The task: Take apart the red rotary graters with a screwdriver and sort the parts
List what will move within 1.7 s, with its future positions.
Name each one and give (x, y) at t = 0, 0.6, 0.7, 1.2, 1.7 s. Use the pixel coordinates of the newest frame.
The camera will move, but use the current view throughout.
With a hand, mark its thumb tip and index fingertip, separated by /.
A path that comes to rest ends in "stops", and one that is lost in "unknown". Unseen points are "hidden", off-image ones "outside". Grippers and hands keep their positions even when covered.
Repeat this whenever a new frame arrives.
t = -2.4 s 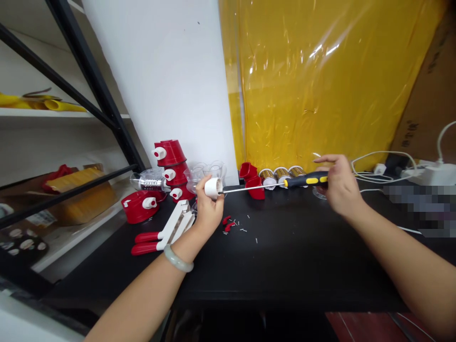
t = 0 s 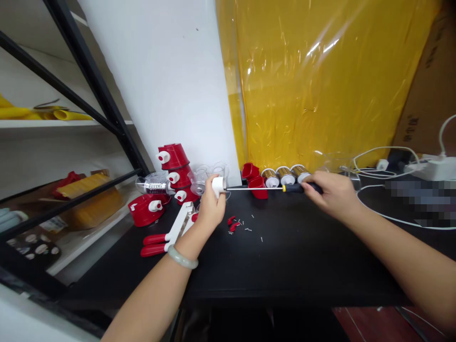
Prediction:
right hand: (298, 184)/(304, 191) (300, 184)/(306, 188) (300, 185)/(305, 180) (299, 187)/(305, 187) (319, 181)/(319, 185)

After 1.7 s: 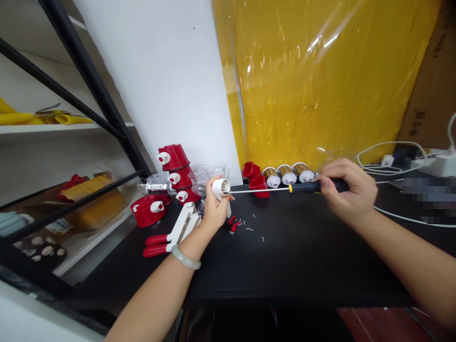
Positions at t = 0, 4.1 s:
black and yellow screwdriver: (291, 188) (284, 178)
left hand: (229, 192)/(220, 178) (219, 191)/(208, 178)
right hand: (320, 179)/(321, 184) (314, 172)/(311, 166)

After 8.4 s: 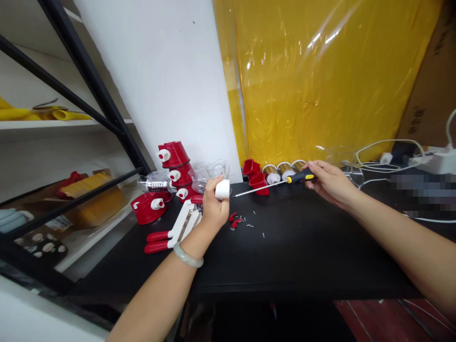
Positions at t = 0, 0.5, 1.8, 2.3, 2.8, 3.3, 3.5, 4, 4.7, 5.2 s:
black and yellow screwdriver: (288, 181) (289, 179) (292, 175) (289, 178) (291, 178) (293, 183) (292, 184) (297, 184) (294, 185) (291, 197)
white crank handle with red grip: (222, 191) (224, 191) (224, 192) (225, 191) (223, 188) (238, 196) (241, 198) (243, 206) (237, 195) (222, 190)
left hand: (224, 193)/(221, 178) (225, 193)/(222, 178) (227, 193)/(223, 178) (226, 194)/(224, 177) (224, 192)/(221, 174) (246, 210)/(245, 183) (245, 208)/(247, 188) (240, 217)/(247, 200) (246, 203)/(240, 190) (218, 181)/(226, 177)
right hand: (308, 164)/(306, 169) (310, 163)/(307, 168) (310, 160)/(309, 169) (309, 161)/(308, 170) (309, 160)/(310, 169) (306, 162)/(312, 172) (305, 163)/(310, 172) (310, 167)/(314, 173) (304, 173)/(307, 176) (304, 202)/(303, 196)

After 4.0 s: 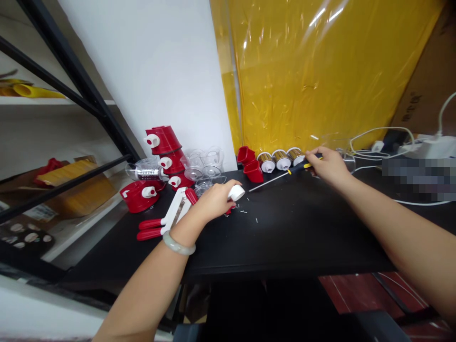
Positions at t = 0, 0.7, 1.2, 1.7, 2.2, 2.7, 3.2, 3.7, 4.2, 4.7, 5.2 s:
black and yellow screwdriver: (290, 171) (287, 172) (284, 185) (279, 183) stops
white crank handle with red grip: (236, 194) (230, 182) (214, 177) (220, 179) (223, 185) (224, 185) (186, 173) (217, 179) (216, 176) (156, 171) (154, 183)
white crank cover plate: hidden hidden hidden hidden hidden hidden (230, 171) (237, 172) (233, 175) (232, 188) (183, 211)
left hand: (233, 204)/(240, 187) (239, 190)/(233, 178) (210, 168)/(219, 163) (224, 189)/(219, 170) (228, 196)/(222, 172) (229, 201)/(223, 172) (194, 186)/(187, 164) (240, 193)/(218, 171) (234, 182)/(219, 168) (157, 152)/(154, 145) (157, 159)/(165, 145)
right hand: (303, 153)/(307, 160) (297, 160)/(301, 163) (296, 189)/(296, 183) (231, 179)/(237, 191) (225, 181)/(229, 191) (230, 181)/(235, 193) (241, 165)/(245, 179) (237, 159)/(242, 171) (235, 165)/(234, 152) (231, 170)/(231, 174) (180, 194)/(186, 195)

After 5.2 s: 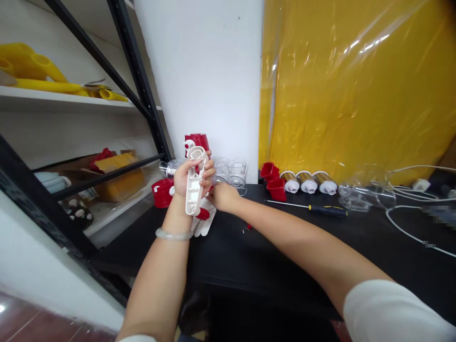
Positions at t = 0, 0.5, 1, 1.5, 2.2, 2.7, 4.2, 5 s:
white crank handle with red grip: (195, 182) (235, 200) (249, 219) (252, 227) (253, 229) (250, 230) (264, 210) (266, 211)
left hand: (201, 162)/(210, 150) (233, 161)/(252, 179) (265, 192)/(265, 197) (274, 199)/(269, 203) (278, 205)/(273, 206) (268, 205)/(270, 204) (271, 194)/(269, 189) (271, 195)/(269, 189)
right hand: (207, 196)/(211, 198) (254, 186)/(255, 187) (275, 214)/(265, 207) (269, 220)/(265, 218) (267, 224)/(269, 225) (268, 224)/(266, 227) (264, 216)/(266, 216) (266, 219)/(270, 222)

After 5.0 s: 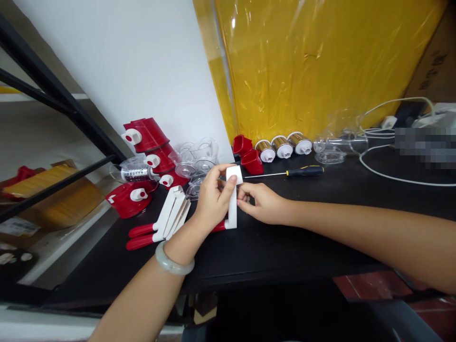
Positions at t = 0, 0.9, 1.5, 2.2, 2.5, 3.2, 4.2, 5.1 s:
white crank handle with red grip: (233, 197) (222, 195) (229, 217) (230, 218) (230, 217) (233, 216) (238, 197) (239, 205)
left hand: (234, 176)/(233, 170) (209, 163)/(217, 163) (236, 178)/(245, 181) (239, 178)/(243, 187) (239, 177)/(242, 187) (241, 178)/(247, 183) (251, 200)/(253, 186) (250, 207)/(249, 190)
right hand: (237, 204)/(242, 206) (240, 194)/(237, 190) (241, 198)/(235, 201) (242, 201)/(238, 202) (241, 203)/(237, 203) (243, 200)/(239, 199) (250, 186)/(244, 182) (245, 192)/(241, 182)

